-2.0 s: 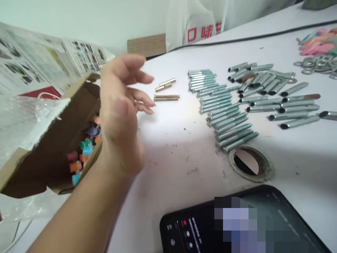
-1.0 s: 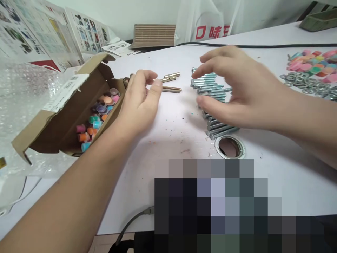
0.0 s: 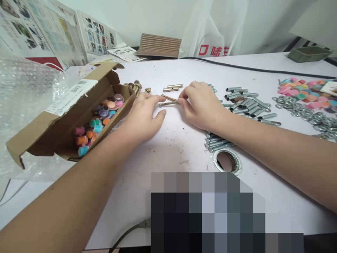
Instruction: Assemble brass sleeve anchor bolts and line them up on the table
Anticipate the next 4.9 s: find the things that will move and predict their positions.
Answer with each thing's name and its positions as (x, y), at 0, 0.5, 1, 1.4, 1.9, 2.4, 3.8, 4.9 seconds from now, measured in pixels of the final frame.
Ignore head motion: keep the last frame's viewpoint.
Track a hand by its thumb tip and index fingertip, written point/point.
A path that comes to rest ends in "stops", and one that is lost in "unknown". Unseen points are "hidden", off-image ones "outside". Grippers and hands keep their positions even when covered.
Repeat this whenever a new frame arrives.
brass threaded bolt: (168, 103) (164, 98) (166, 103) (166, 103) (166, 106) (166, 106) (167, 108) (166, 110)
brass sleeve: (171, 90) (171, 90) (170, 90) (170, 92) (172, 80) (165, 64) (159, 87) (166, 107)
left hand: (164, 112)/(166, 101) (163, 106)/(164, 109) (167, 111)/(165, 112) (166, 113)/(165, 113) (166, 115)/(167, 115) (165, 116)/(170, 116) (166, 114)/(164, 120) (165, 117)/(165, 117)
right hand: (181, 100)/(180, 102) (169, 85)/(168, 89) (177, 93)/(172, 87) (174, 95)/(174, 91) (175, 82)/(178, 87) (165, 60)/(175, 80) (162, 98)/(158, 83) (163, 101)/(161, 96)

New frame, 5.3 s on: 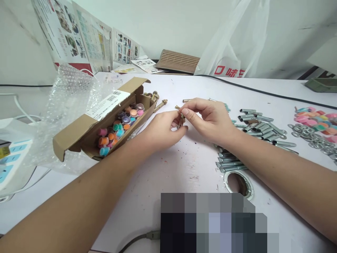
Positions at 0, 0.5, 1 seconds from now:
brass threaded bolt: (181, 122) (181, 119) (180, 115)
right hand: (182, 113)/(180, 115) (225, 117)/(229, 108) (283, 140)/(286, 131)

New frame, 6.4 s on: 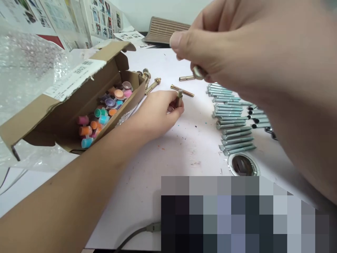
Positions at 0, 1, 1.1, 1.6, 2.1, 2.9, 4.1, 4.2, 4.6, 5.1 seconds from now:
brass washer: (198, 72) (180, 91) (180, 91) (178, 88) (179, 94) hidden hidden hidden hidden hidden
right hand: (180, 47)/(190, 70) (177, 74)/(189, 88) (177, 73)/(184, 89) (167, 55)/(174, 87) (163, 68)/(198, 94) (188, 88)/(170, 95) (178, 95)/(176, 86) (181, 94)/(174, 86) (184, 93)/(175, 86) (187, 92)/(174, 93)

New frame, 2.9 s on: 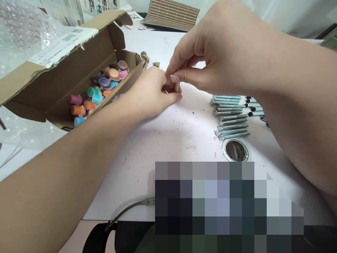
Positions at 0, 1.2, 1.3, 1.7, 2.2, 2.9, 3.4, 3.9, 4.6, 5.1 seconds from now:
left hand: (180, 96)/(178, 100) (181, 97)/(180, 100) (181, 97)/(180, 100) (183, 97)/(179, 98) (180, 98)/(178, 101) (183, 96)/(178, 102) (186, 98)/(177, 101) (186, 98)/(181, 100) (188, 99)/(180, 102) (181, 97)/(177, 101)
right hand: (186, 72)/(167, 78) (175, 79)/(174, 69) (178, 78)/(172, 69) (182, 77)/(172, 70) (184, 76)/(172, 78) (184, 75)/(175, 84) (171, 80)/(184, 80) (180, 77)/(184, 81) (174, 82)/(172, 72) (173, 76)/(185, 79)

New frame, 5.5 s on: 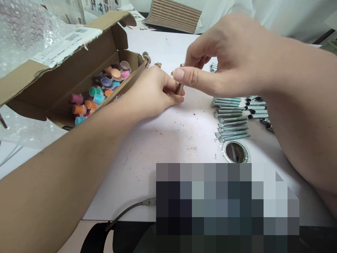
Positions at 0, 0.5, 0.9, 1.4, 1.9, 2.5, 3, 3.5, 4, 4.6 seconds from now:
brass threaded bolt: (180, 89) (180, 87) (179, 87) (179, 87) (177, 90) (177, 89) (178, 88) (182, 86) (146, 49) (148, 63)
brass sleeve: (180, 89) (180, 88) (180, 88) (179, 88) (177, 90) hidden hidden (182, 88) (146, 52) (147, 64)
brass washer: hidden (181, 80) (181, 81) (181, 81) hidden hidden hidden (187, 77) (168, 67) (151, 58)
brass hex nut: hidden hidden (181, 78) (181, 79) hidden hidden hidden (189, 72) (170, 64) (151, 56)
left hand: (184, 101)/(181, 102) (186, 100)/(184, 101) (188, 100)/(184, 103) (183, 98)/(181, 101) (182, 99)/(181, 101) (180, 99)/(182, 104) (181, 100)/(179, 106) (180, 102)/(179, 102) (177, 104)/(180, 109) (176, 103)/(179, 108)
right hand: (178, 75)/(197, 86) (183, 71)/(214, 78) (181, 71)/(207, 86) (183, 74)/(182, 73) (179, 83)/(177, 77) (181, 82)/(185, 88) (179, 86)/(188, 91) (189, 80)/(185, 82) (150, 40)/(158, 54) (174, 49)/(181, 55)

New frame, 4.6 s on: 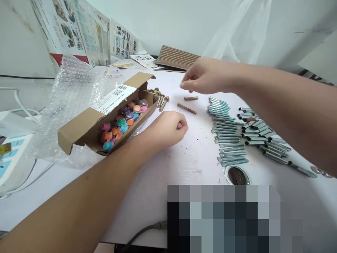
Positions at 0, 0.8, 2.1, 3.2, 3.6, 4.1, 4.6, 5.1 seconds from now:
brass threaded bolt: (187, 108) (188, 108) (180, 111) (183, 111) stops
left hand: (182, 129)/(185, 133) (175, 104)/(154, 102) (181, 121)/(179, 123) (183, 117)/(179, 123) (183, 119)/(180, 123) (183, 119)/(177, 123) (182, 119)/(179, 124) (182, 120)/(180, 124)
right hand: (181, 89)/(186, 92) (180, 105)/(184, 102) (181, 146)/(180, 125) (210, 195)/(189, 168) (197, 179)/(185, 155) (193, 114)/(190, 112) (193, 105)/(189, 96) (190, 104)/(190, 100)

